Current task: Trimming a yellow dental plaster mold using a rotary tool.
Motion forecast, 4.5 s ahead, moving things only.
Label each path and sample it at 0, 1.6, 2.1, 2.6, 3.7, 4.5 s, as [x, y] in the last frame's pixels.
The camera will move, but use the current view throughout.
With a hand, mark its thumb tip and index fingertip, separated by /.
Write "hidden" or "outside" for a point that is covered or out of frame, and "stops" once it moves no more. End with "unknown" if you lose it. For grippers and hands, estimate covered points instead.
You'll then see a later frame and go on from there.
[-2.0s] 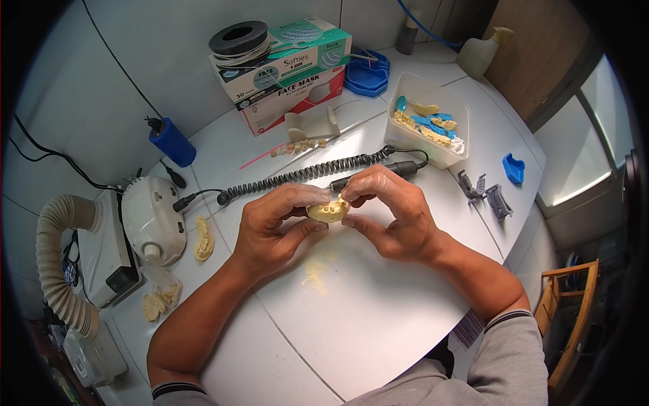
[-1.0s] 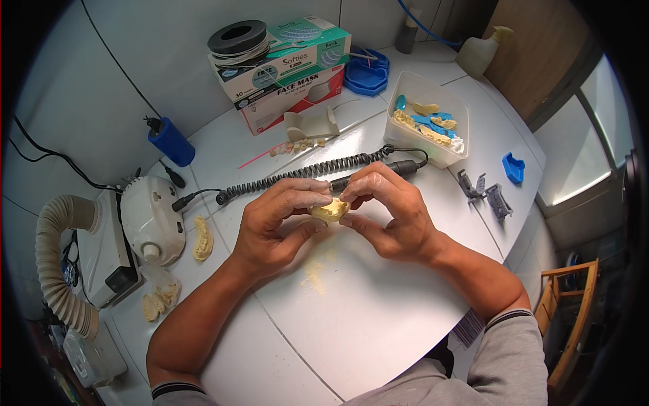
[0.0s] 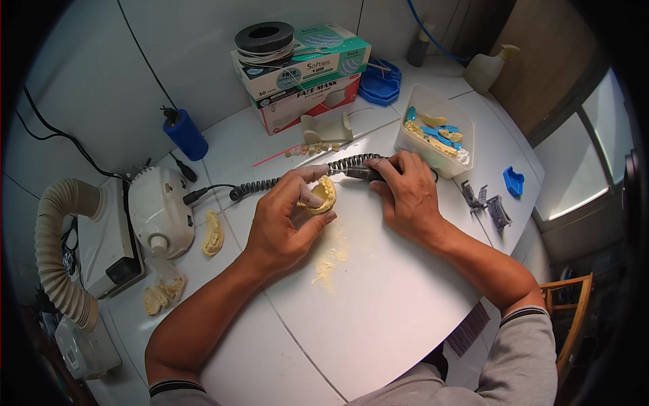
dark rotary tool handpiece with coiled cord: [373, 175] [368, 200] [368, 200] [368, 200] [368, 199] hidden
right hand: [373, 186]/[371, 163] [359, 213]/[371, 194] stops

